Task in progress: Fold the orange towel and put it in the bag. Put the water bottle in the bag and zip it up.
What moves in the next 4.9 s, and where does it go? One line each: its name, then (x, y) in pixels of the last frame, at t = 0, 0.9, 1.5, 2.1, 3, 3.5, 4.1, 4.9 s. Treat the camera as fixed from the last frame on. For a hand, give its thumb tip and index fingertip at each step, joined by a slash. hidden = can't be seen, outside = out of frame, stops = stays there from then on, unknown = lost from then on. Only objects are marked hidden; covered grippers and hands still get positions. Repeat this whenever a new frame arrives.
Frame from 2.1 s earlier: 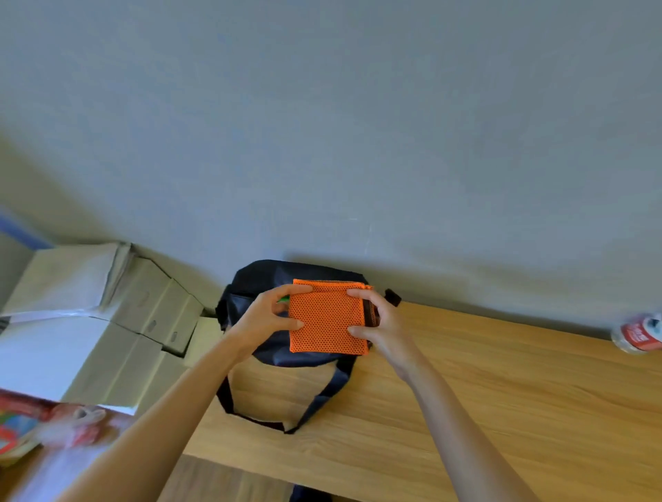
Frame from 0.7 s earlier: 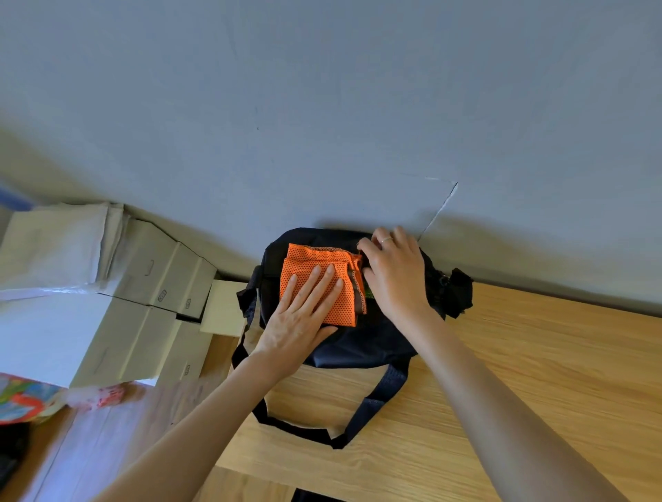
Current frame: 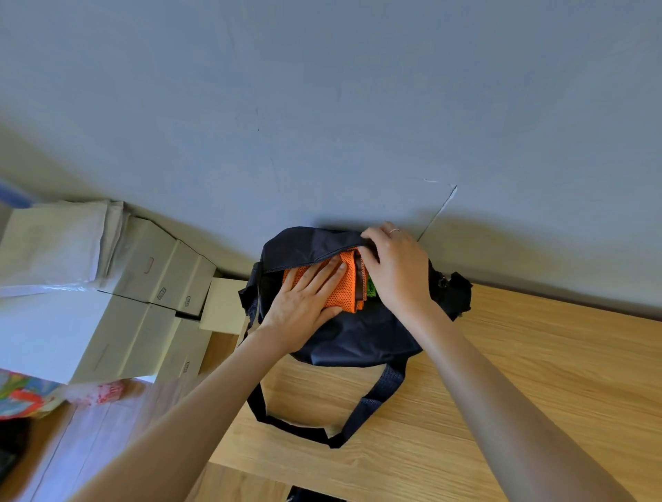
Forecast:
orange mesh towel: (331, 283) (323, 282) (320, 283) (319, 281) (335, 291) (347, 291) stops
black zippered shoulder bag: (350, 302) (347, 300) (348, 301) (348, 304) (340, 304) (333, 293) stops
left hand: (340, 306)/(336, 267) (265, 298)/(268, 292) (266, 313)/(279, 298) (269, 319)/(276, 313) (315, 338)/(327, 305) (451, 321)/(463, 314) outside outside
right hand: (363, 243)/(367, 238) (328, 329)/(318, 287) (326, 323)/(313, 284) (322, 320)/(305, 287) (357, 335)/(343, 307) (507, 332)/(494, 317) outside outside

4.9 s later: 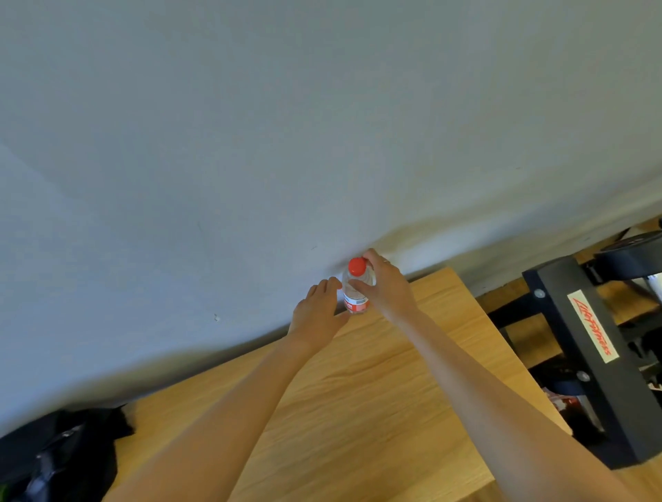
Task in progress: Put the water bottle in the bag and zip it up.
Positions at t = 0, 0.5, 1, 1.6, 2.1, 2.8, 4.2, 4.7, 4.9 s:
black zippered shoulder bag: (47, 466) (47, 466) (47, 466) (47, 466) (40, 500) outside outside stops
water bottle with red cap: (357, 288) (309, 325) (115, 406) outside outside (30, 456) (70, 458) (57, 468) (57, 472)
left hand: (351, 307)/(340, 282) (305, 342)/(287, 299) (36, 469)/(23, 434) outside outside outside outside outside outside
right hand: (347, 280)/(361, 268) (275, 317)/(289, 308) outside outside outside/(10, 452) outside outside/(2, 488) outside/(2, 487) outside/(8, 485)

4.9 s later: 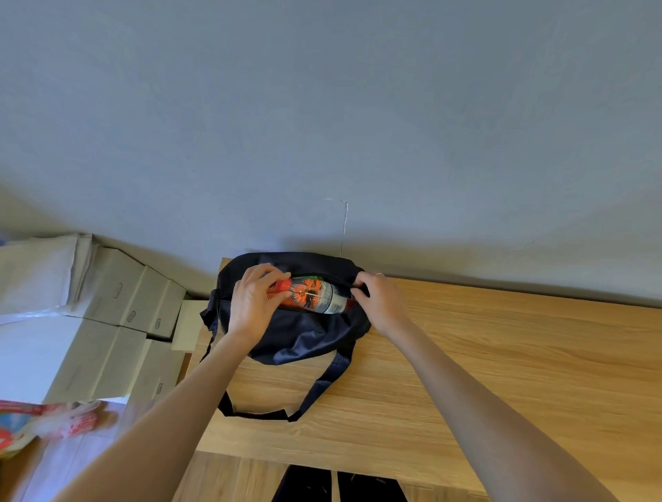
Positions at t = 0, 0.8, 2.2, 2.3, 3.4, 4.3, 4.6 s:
water bottle with red cap: (313, 295) (307, 309) hidden hidden hidden hidden hidden
left hand: (288, 295)/(287, 277) (298, 326)/(289, 311) (320, 303)/(322, 289) (343, 299)/(345, 281) (358, 288)/(363, 284) (335, 295)/(335, 288) (304, 297)/(305, 289)
right hand: (352, 285)/(354, 287) (355, 297)/(356, 291) (368, 303)/(374, 275) (370, 304)/(380, 276) (382, 294)/(383, 288) (384, 296)/(390, 295) (383, 297)/(388, 295)

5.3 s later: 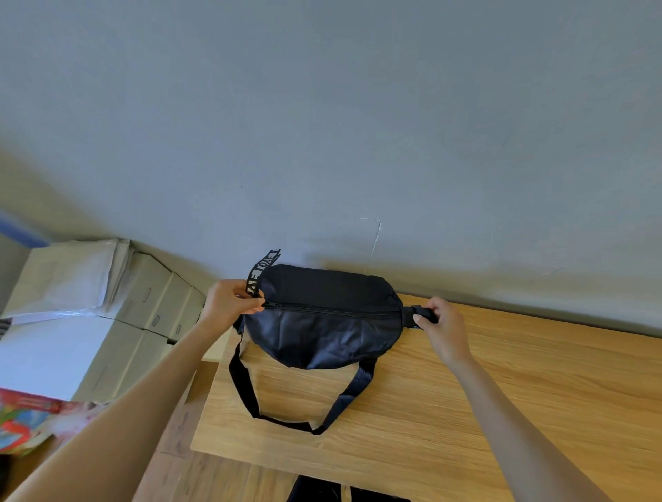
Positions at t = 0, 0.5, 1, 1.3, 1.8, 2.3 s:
black zippered shoulder bag: (323, 316) (322, 315) (362, 314) (416, 322) (439, 325) (474, 327)
left hand: (261, 304)/(262, 297) (222, 301)/(223, 294) (264, 292)/(265, 290) (338, 306)/(335, 257) (390, 346)/(408, 296) (426, 349)/(443, 298)
right hand: (414, 316)/(419, 316) (417, 317)/(421, 314) (460, 320)/(465, 318) (522, 330)/(527, 330) (474, 366)/(482, 313) (509, 367)/(515, 313)

